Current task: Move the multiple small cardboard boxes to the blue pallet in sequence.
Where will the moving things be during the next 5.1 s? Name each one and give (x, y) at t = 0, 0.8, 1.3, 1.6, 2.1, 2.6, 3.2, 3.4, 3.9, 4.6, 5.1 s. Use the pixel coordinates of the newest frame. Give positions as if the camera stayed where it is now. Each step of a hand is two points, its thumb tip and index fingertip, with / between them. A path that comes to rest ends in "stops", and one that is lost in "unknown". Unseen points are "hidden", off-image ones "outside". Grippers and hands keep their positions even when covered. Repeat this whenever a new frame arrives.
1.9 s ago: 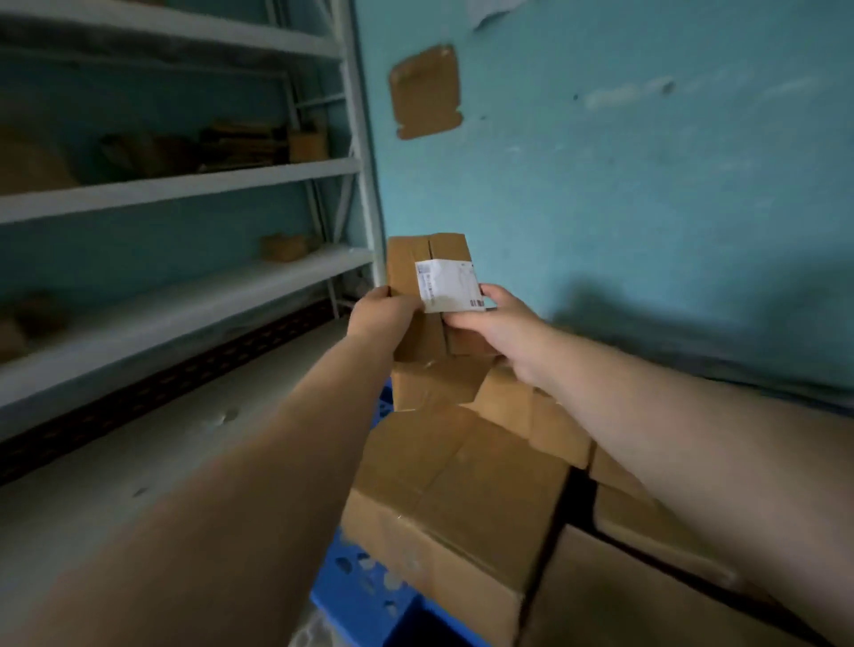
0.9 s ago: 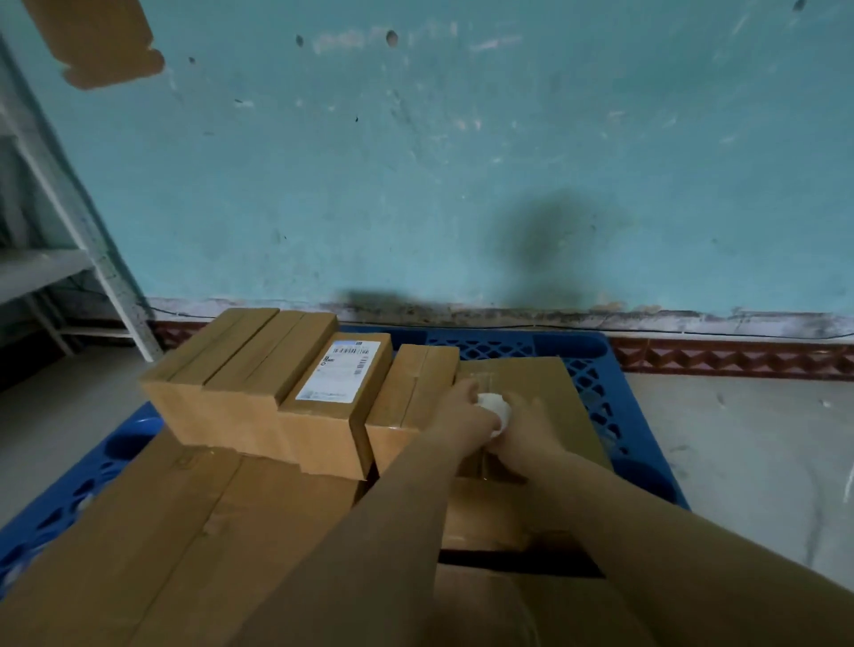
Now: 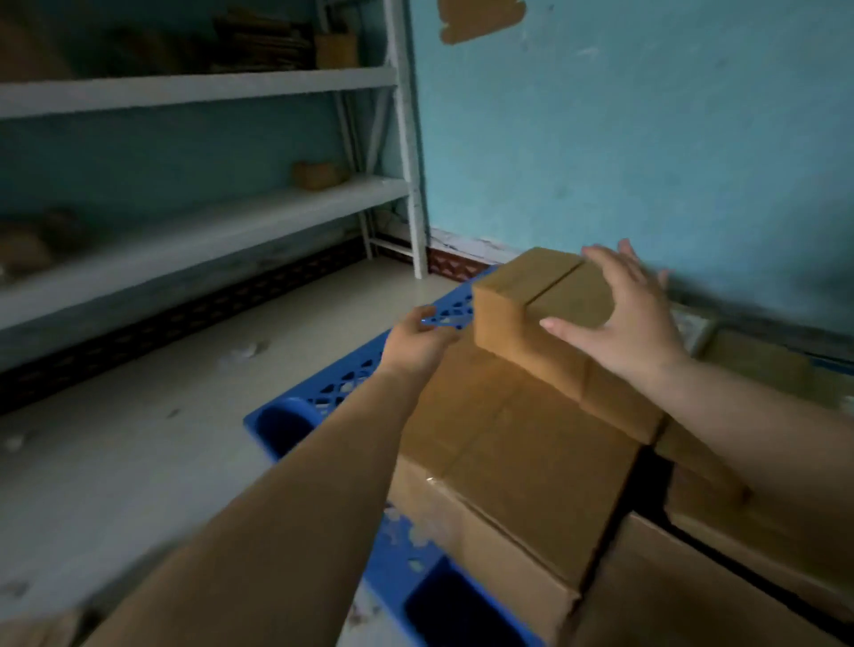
small cardboard box with white side label: hidden (174, 624) (211, 550) (219, 421) (421, 313) (440, 357) (423, 374) stops
small plain cardboard box: hidden hidden hidden hidden hidden hidden hidden outside outside outside (436, 258)
left hand: (456, 329)/(435, 307) outside (141, 570)/(124, 585) (116, 437)/(107, 440) (362, 303)/(333, 311) (436, 378)/(424, 369) (12, 541)/outside outside unknown
right hand: (540, 319)/(578, 249) (184, 595)/(241, 532) (223, 526)/(243, 507) (241, 388)/(281, 362) (471, 281)/(513, 245) (481, 352)/(482, 334) (60, 480)/(78, 426) outside outside outside (442, 216)/(466, 220)

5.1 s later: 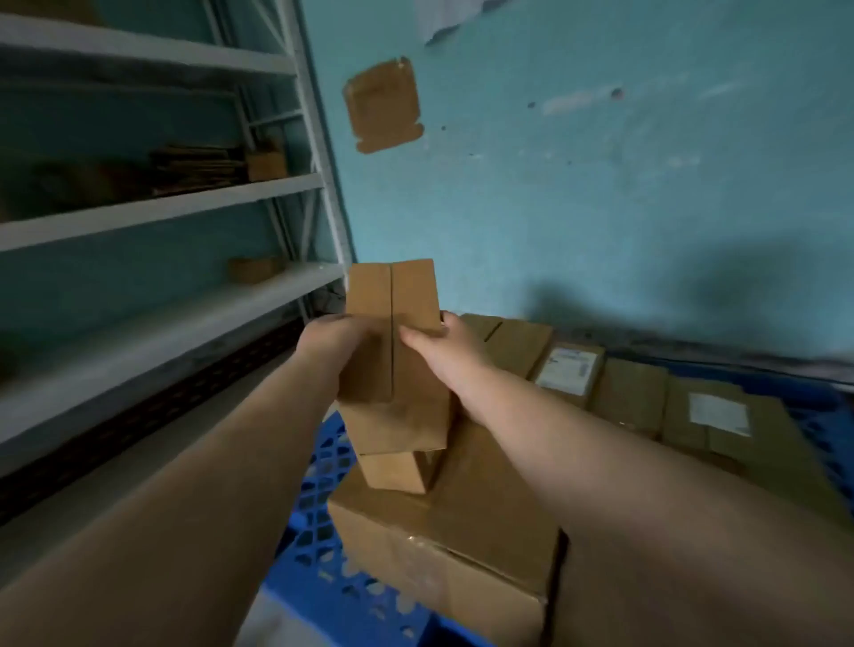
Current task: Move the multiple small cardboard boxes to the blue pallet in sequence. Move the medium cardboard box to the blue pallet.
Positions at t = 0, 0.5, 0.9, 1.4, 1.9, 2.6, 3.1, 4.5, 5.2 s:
small cardboard box with white side label: (398, 470) (398, 470) (404, 409) hidden hidden hidden (390, 419) stops
small plain cardboard box: (394, 350) (473, 462) (457, 440) hidden hidden hidden (458, 428) stops
small cardboard box with dark taped seam: hidden hidden hidden hidden hidden hidden (175, 478) (518, 459) hidden
left hand: (379, 318)/(364, 320) (474, 442)/(456, 426) (401, 399)/(398, 388) outside unknown
right hand: (396, 323)/(412, 319) (477, 440)/(500, 440) (466, 396)/(502, 375) outside unknown

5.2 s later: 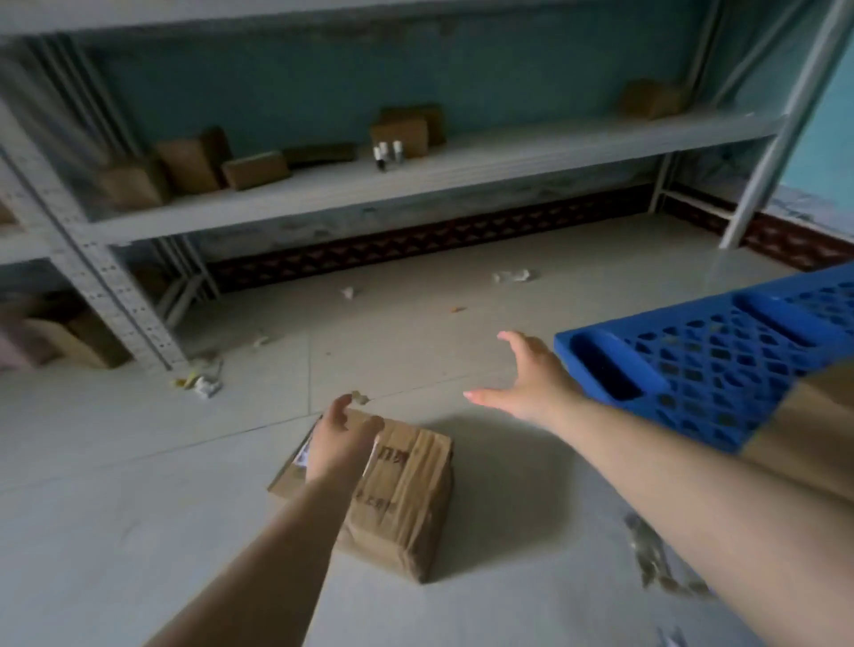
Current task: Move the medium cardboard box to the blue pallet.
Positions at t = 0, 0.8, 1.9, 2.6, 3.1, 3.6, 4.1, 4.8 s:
left hand: (379, 420)/(356, 393) (324, 487)/(305, 475) unknown
right hand: (462, 392)/(498, 330) (424, 486)/(455, 478) unknown

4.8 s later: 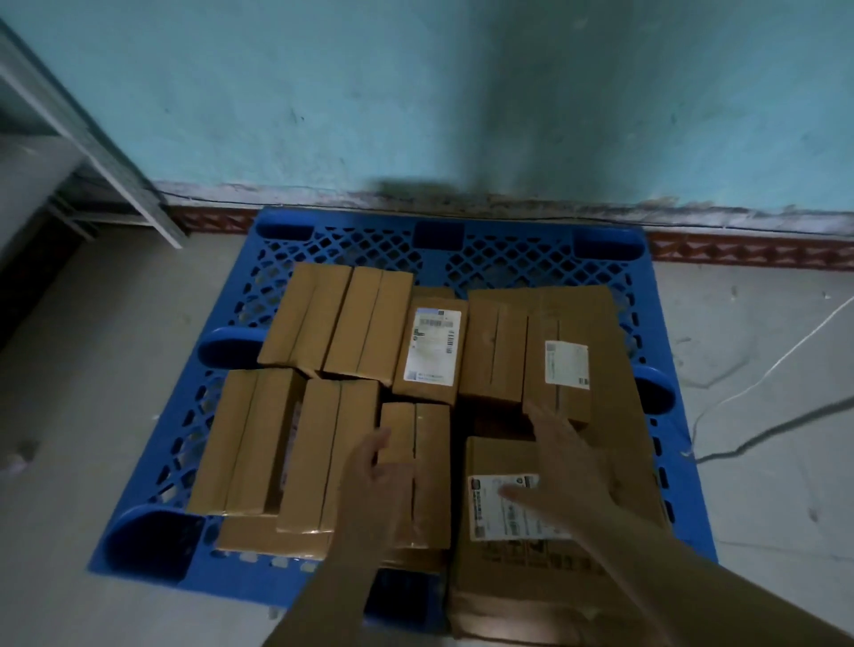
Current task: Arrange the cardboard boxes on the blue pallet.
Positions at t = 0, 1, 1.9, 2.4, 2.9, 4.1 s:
small cardboard box with small white top label: (559, 367) (559, 367) (559, 367) (559, 367) (559, 367) (564, 386)
small cardboard box with white side label: (247, 440) (289, 455) (287, 424) stops
small plain cardboard box: (328, 451) (359, 474) (360, 429) stops
small plain cardboard box: (306, 315) (306, 315) (312, 325) (306, 332) stops
small taped cardboard box: (494, 352) (494, 352) (494, 352) (508, 361) (507, 381) (498, 367)
left hand: (410, 460)/(395, 428) (284, 463)/(280, 404) (320, 354)/(277, 323) (353, 344)/(321, 305) (454, 373)/(443, 327) (556, 411)/(553, 365)
right hand: (490, 484)/(527, 395) (327, 476)/(360, 386) (417, 387)/(444, 321) (457, 328)/(491, 290) (492, 358)/(504, 316) (614, 376)/(644, 387)

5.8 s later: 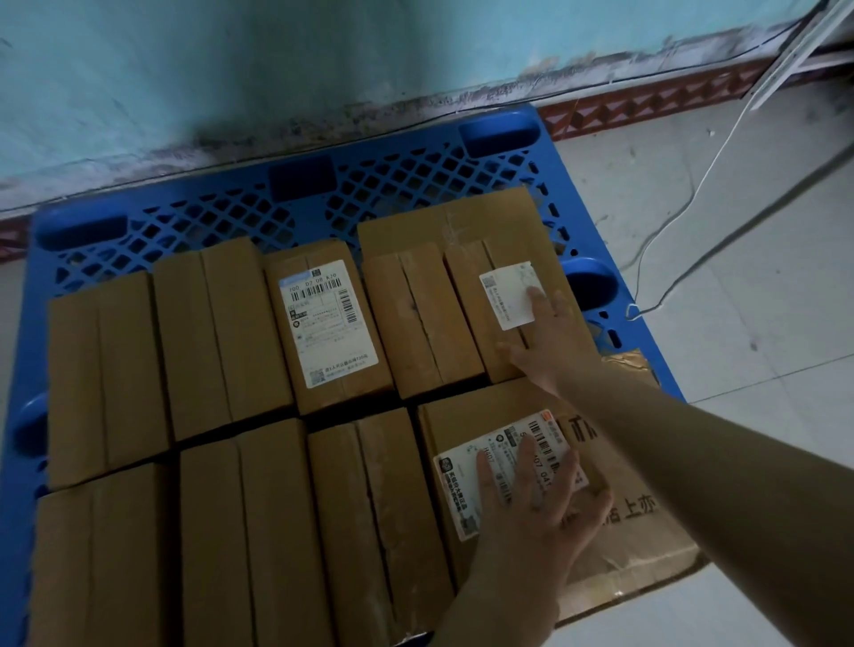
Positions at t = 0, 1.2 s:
small cardboard box with small white top label: (500, 300) (467, 279)
small plain cardboard box: (251, 540) (259, 562)
medium cardboard box with printed characters: (554, 487) (513, 500)
small cardboard box with large shipping label: (327, 327) (353, 334)
left hand: (569, 578)/(614, 482) (340, 439)/(297, 368)
right hand: (497, 341)/(532, 280) (314, 316)/(331, 248)

